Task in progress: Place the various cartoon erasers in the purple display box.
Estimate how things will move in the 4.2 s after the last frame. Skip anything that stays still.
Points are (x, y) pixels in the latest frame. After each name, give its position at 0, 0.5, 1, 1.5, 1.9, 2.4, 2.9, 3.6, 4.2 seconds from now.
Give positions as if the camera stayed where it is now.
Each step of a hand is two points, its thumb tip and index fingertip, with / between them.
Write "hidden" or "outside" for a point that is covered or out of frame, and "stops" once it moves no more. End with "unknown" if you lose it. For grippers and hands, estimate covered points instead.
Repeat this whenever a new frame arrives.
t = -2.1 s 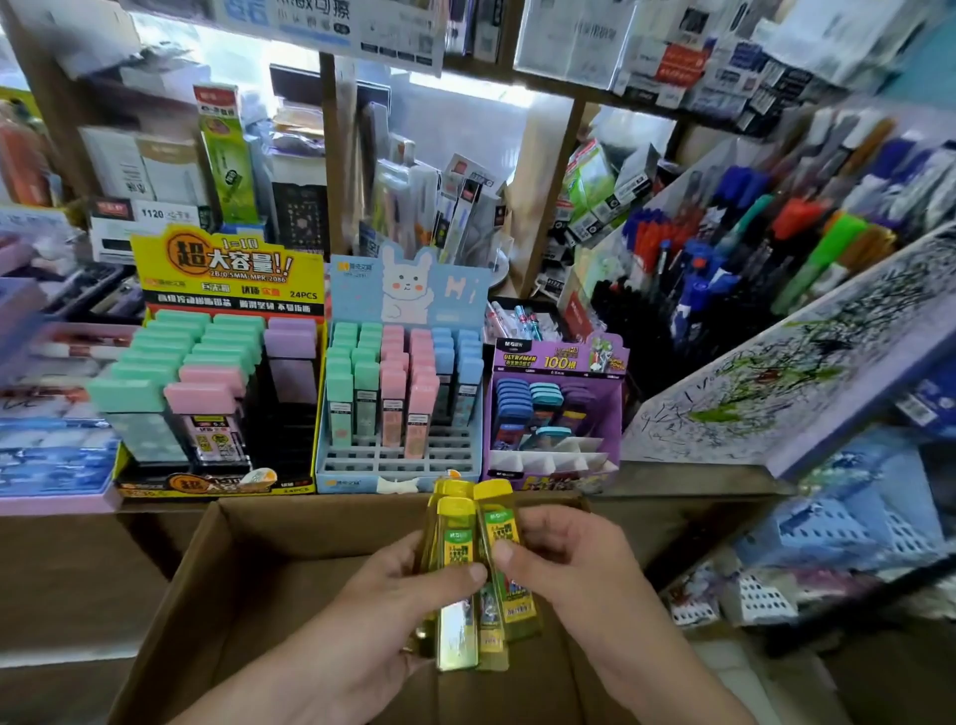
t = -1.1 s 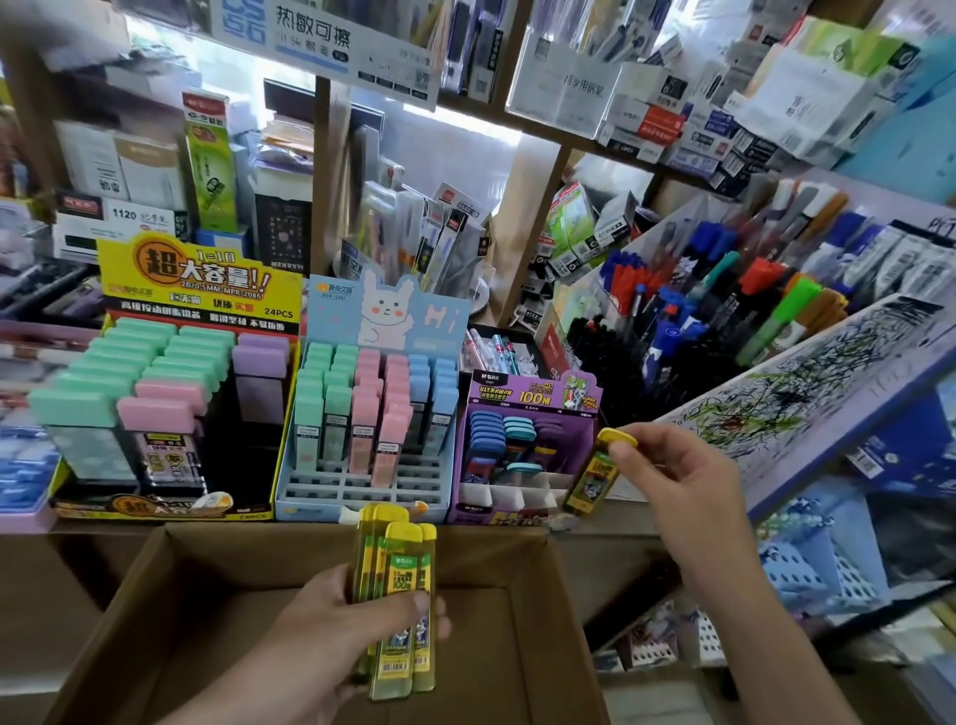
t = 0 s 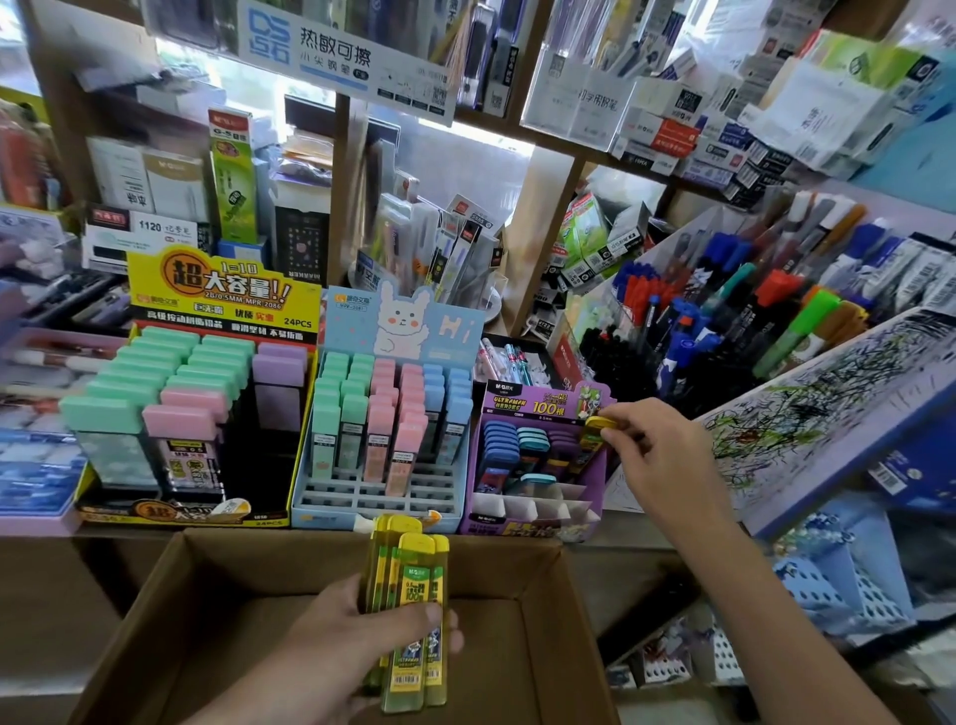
yellow cartoon eraser case: (438, 619) (439, 622) (442, 613) (454, 627) (553, 535) (623, 436) (585, 450) (580, 450) (586, 456)
yellow cartoon eraser case: (409, 622) (410, 626) (411, 613) (422, 626) (404, 613) (403, 614) (400, 614) (415, 603) (439, 609)
yellow cartoon eraser case: hidden hidden hidden hidden hidden (395, 561) (396, 560) (403, 555) (419, 565)
left hand: (445, 634)/(441, 605) (448, 622)/(442, 601) (448, 605)/(444, 597) (455, 607)/(464, 583) (441, 616)/(433, 599) (434, 572)/(441, 597) (431, 606)/(439, 615) (429, 585)/(445, 594) (430, 570)/(457, 602)
right hand: (610, 427)/(602, 413) (596, 446)/(602, 444) (574, 480)/(574, 483) (446, 560)/(441, 560) (565, 509)/(565, 495) (646, 426)/(641, 416) (599, 443)/(595, 428) (595, 452)/(594, 445) (474, 546)/(475, 536)

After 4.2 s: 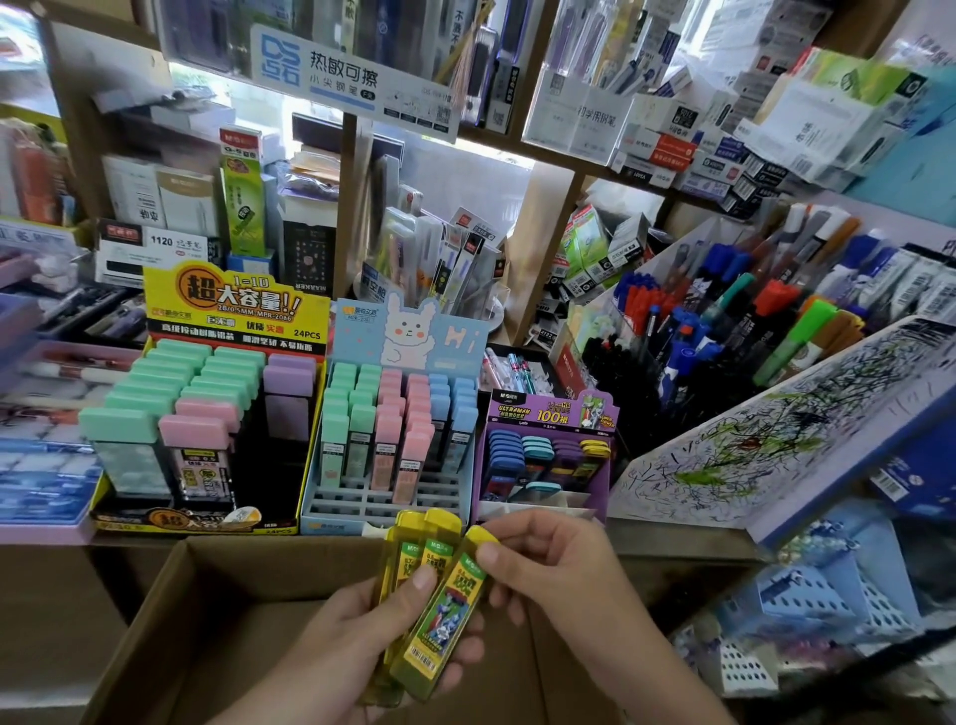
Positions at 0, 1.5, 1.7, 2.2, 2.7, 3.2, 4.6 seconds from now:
yellow cartoon eraser case: (448, 613) (589, 470) (589, 471) (590, 473) (590, 473) hidden hidden
yellow cartoon eraser case: (427, 571) (424, 596) (429, 591) (441, 591) (483, 578) (611, 474) (589, 473)
yellow cartoon eraser case: hidden (405, 585) (408, 582) (417, 586) (420, 602) (415, 598) (441, 595)
left hand: (439, 576)/(465, 608) (432, 612)/(449, 602) (437, 608)/(452, 597) (441, 599)/(457, 591) (441, 598)/(458, 605) (438, 599)/(445, 597) (442, 604)/(454, 593)
right hand: (482, 553)/(482, 542) (607, 465)/(604, 459) (611, 464)/(609, 453) (503, 527)/(498, 520) (514, 535)/(508, 525) (639, 460)/(638, 450) (553, 527)/(553, 522)

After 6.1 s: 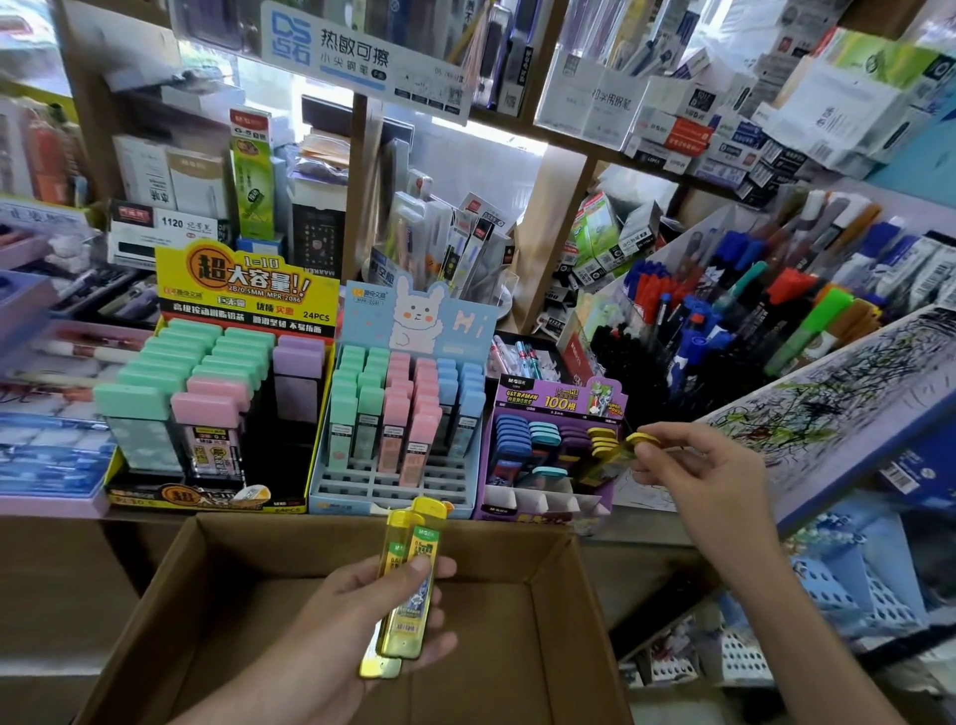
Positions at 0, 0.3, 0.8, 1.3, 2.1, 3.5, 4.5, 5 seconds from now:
yellow cartoon eraser case: (615, 460) (601, 466) (601, 478) (601, 478) hidden hidden hidden hidden
yellow cartoon eraser case: (414, 577) (413, 577) (421, 582) (429, 590) (586, 520) (606, 471) (633, 481) hidden
yellow cartoon eraser case: (388, 590) (389, 591) (389, 590) (389, 591) (393, 597) (405, 611) (564, 499) (625, 471)
left hand: (438, 572)/(455, 580) (438, 574)/(457, 581) (442, 586)/(451, 585) (447, 597)/(449, 584) (433, 568)/(458, 585) (441, 581)/(463, 594) (581, 482)/(558, 502) (628, 453)/(625, 448)
right hand: (641, 451)/(638, 434) (618, 463)/(618, 442) (621, 468)/(631, 456) (486, 522)/(481, 515) (613, 505)/(607, 487) (618, 474)/(621, 454) (474, 653)/(482, 647) (481, 668)/(488, 643)

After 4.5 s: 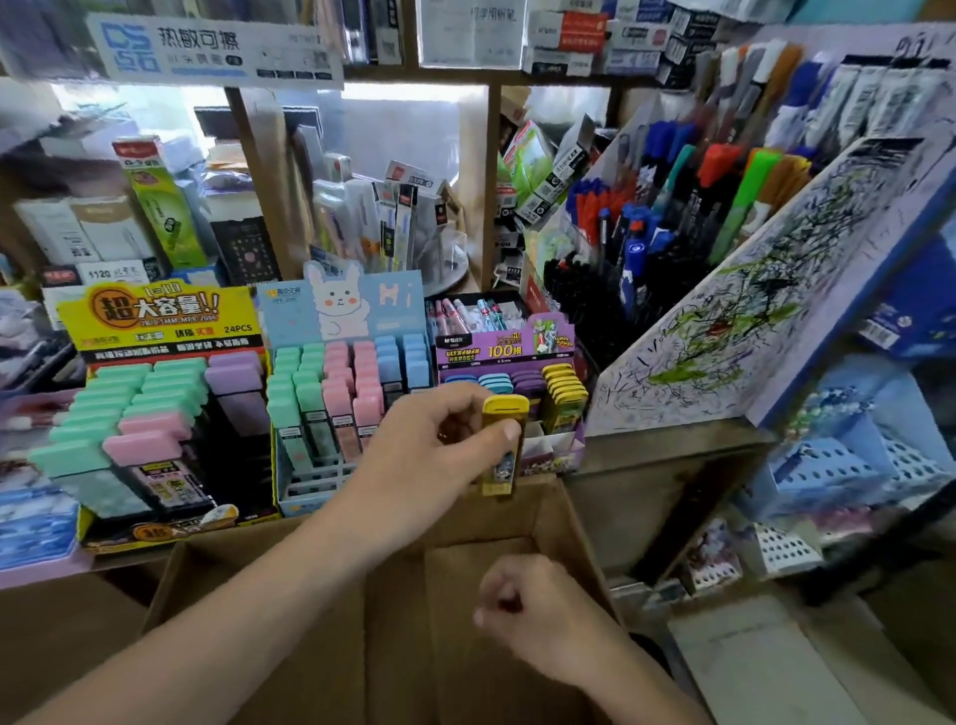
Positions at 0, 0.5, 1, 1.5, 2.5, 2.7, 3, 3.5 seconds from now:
yellow cartoon eraser case: (502, 445) (570, 402) (569, 413) (572, 420) stops
left hand: (513, 424)/(497, 449) (570, 383)/(564, 379) (570, 376)/(563, 380) (568, 392)/(561, 396) (501, 387)/(512, 387) (504, 386)/(510, 387) (487, 381)/(498, 383) (485, 386)/(494, 387)
right hand: (469, 610)/(476, 603) (479, 623)/(488, 597) (477, 629)/(487, 591) (473, 629)/(485, 593) (470, 631)/(479, 592) (471, 632)/(477, 590) (469, 631)/(476, 589) (467, 619)/(473, 576)

